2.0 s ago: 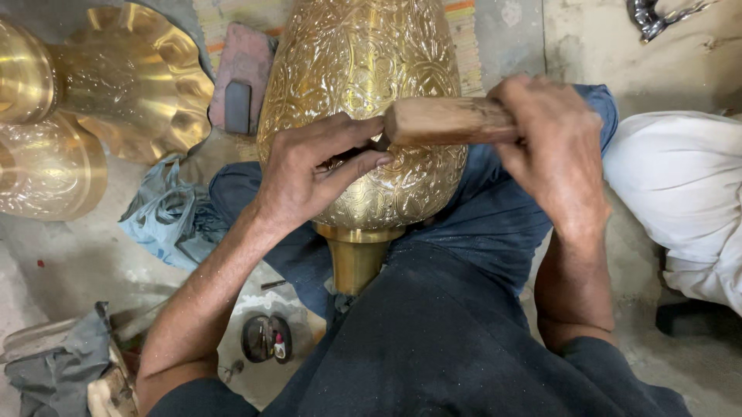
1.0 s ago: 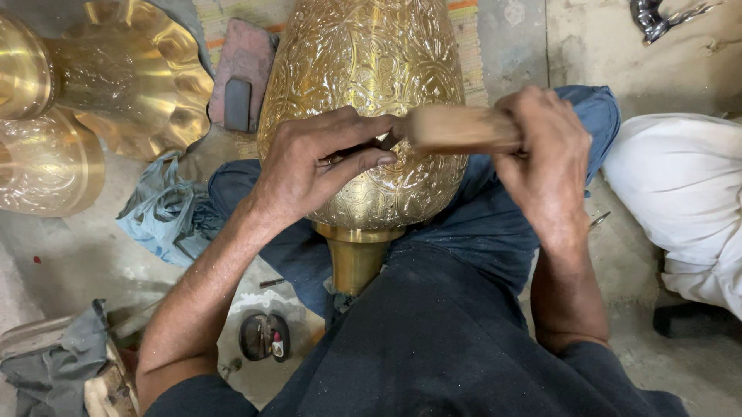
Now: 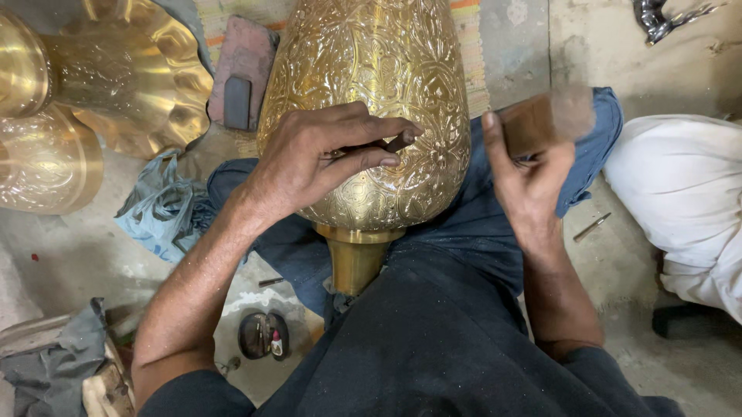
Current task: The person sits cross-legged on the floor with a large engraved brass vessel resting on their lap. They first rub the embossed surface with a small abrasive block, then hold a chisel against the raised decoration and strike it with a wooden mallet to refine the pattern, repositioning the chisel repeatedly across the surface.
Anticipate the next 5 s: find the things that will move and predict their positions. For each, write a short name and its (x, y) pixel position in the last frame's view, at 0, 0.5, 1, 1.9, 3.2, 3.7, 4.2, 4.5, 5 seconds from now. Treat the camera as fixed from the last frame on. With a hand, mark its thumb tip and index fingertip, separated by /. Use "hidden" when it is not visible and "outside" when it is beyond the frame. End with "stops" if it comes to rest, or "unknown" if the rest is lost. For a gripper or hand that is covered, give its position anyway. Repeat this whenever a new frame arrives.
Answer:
flat wooden mallet stick: (543, 123) (509, 134) (461, 149) (493, 145) (624, 98) (591, 94) (588, 114) (553, 115) (541, 123)
left hand: (387, 164)/(401, 126) (389, 162)/(407, 129) (392, 164)/(412, 132) (388, 163)/(413, 138) (385, 153)/(401, 121) (387, 150)/(405, 117) (389, 148)/(411, 114) (391, 149)/(414, 117) (391, 149)/(415, 119)
right hand: (490, 132)/(515, 118) (493, 132)/(506, 129) (492, 138)/(513, 118) (492, 127)/(504, 131) (516, 107)/(539, 109) (509, 123)/(528, 108) (498, 119)/(521, 117) (496, 129)/(515, 127) (498, 136)/(513, 128)

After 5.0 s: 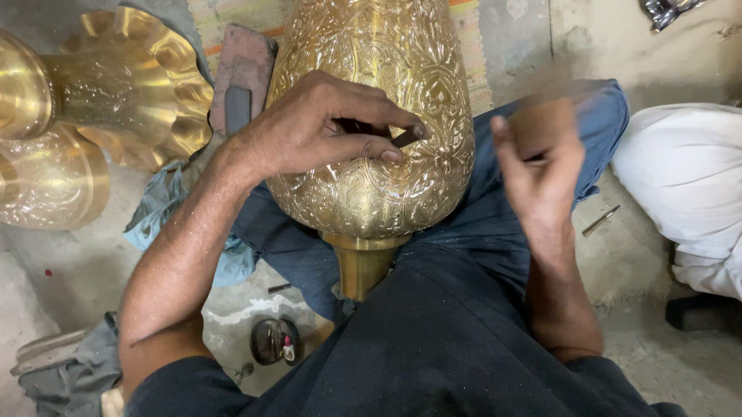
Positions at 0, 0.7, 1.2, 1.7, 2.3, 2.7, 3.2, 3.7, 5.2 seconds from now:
large engraved brass vase: (370, 127) (370, 127) (370, 127) (370, 127) (370, 127) (358, 120) (352, 120) (345, 134) (345, 134)
flat wooden mallet stick: (545, 120) (561, 117) (479, 138) (477, 133) (504, 112) (486, 114) (493, 99) (494, 67) (378, 34)
small metal chisel: (407, 137) (409, 140) (407, 141) (404, 137) (209, 132) (242, 138) (263, 156) (288, 179) (339, 131)
left hand: (392, 156)/(415, 123) (394, 155)/(420, 127) (393, 158)/(418, 127) (387, 152)/(411, 122) (215, 117)/(214, 114) (237, 108)/(250, 107) (262, 122)/(285, 105) (314, 153)/(298, 149) (363, 141)/(332, 120)
right hand: (500, 135)/(515, 127) (505, 134)/(523, 124) (501, 147)/(523, 127) (493, 143)/(516, 120) (506, 42)/(481, 80) (484, 63)/(443, 65) (473, 63)/(460, 86) (489, 103)/(514, 63) (428, 17)/outside

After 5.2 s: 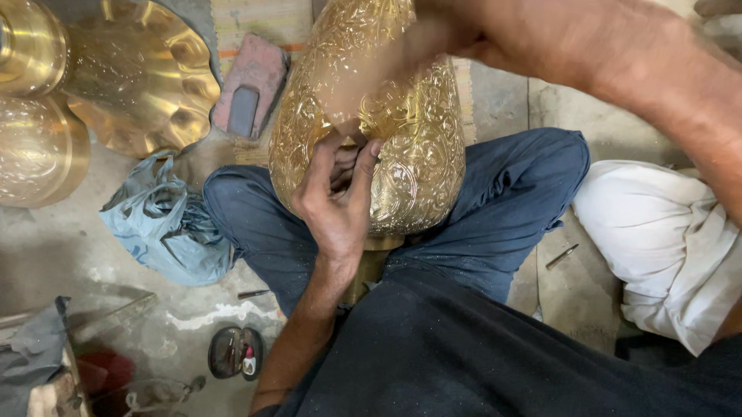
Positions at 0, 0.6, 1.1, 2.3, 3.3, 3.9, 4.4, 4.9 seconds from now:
flat wooden mallet stick: (400, 60) (403, 66) (403, 70) (412, 90) (397, 61) (466, 43) (466, 43) (438, 46)
small metal chisel: (355, 136) (357, 133) (361, 134) (362, 145) stops
left hand: (374, 148)/(350, 125) (374, 149)/(351, 122) (375, 151)/(354, 123) (379, 154)/(361, 125) (373, 161)/(348, 135) stops
right hand: (443, 53)/(441, 36) (462, 49)/(457, 31) (455, 64)/(453, 44) (456, 80)/(463, 66) (447, 54)/(446, 26) (453, 86)/(448, 62) (456, 81)/(458, 64) (457, 82)/(453, 48)

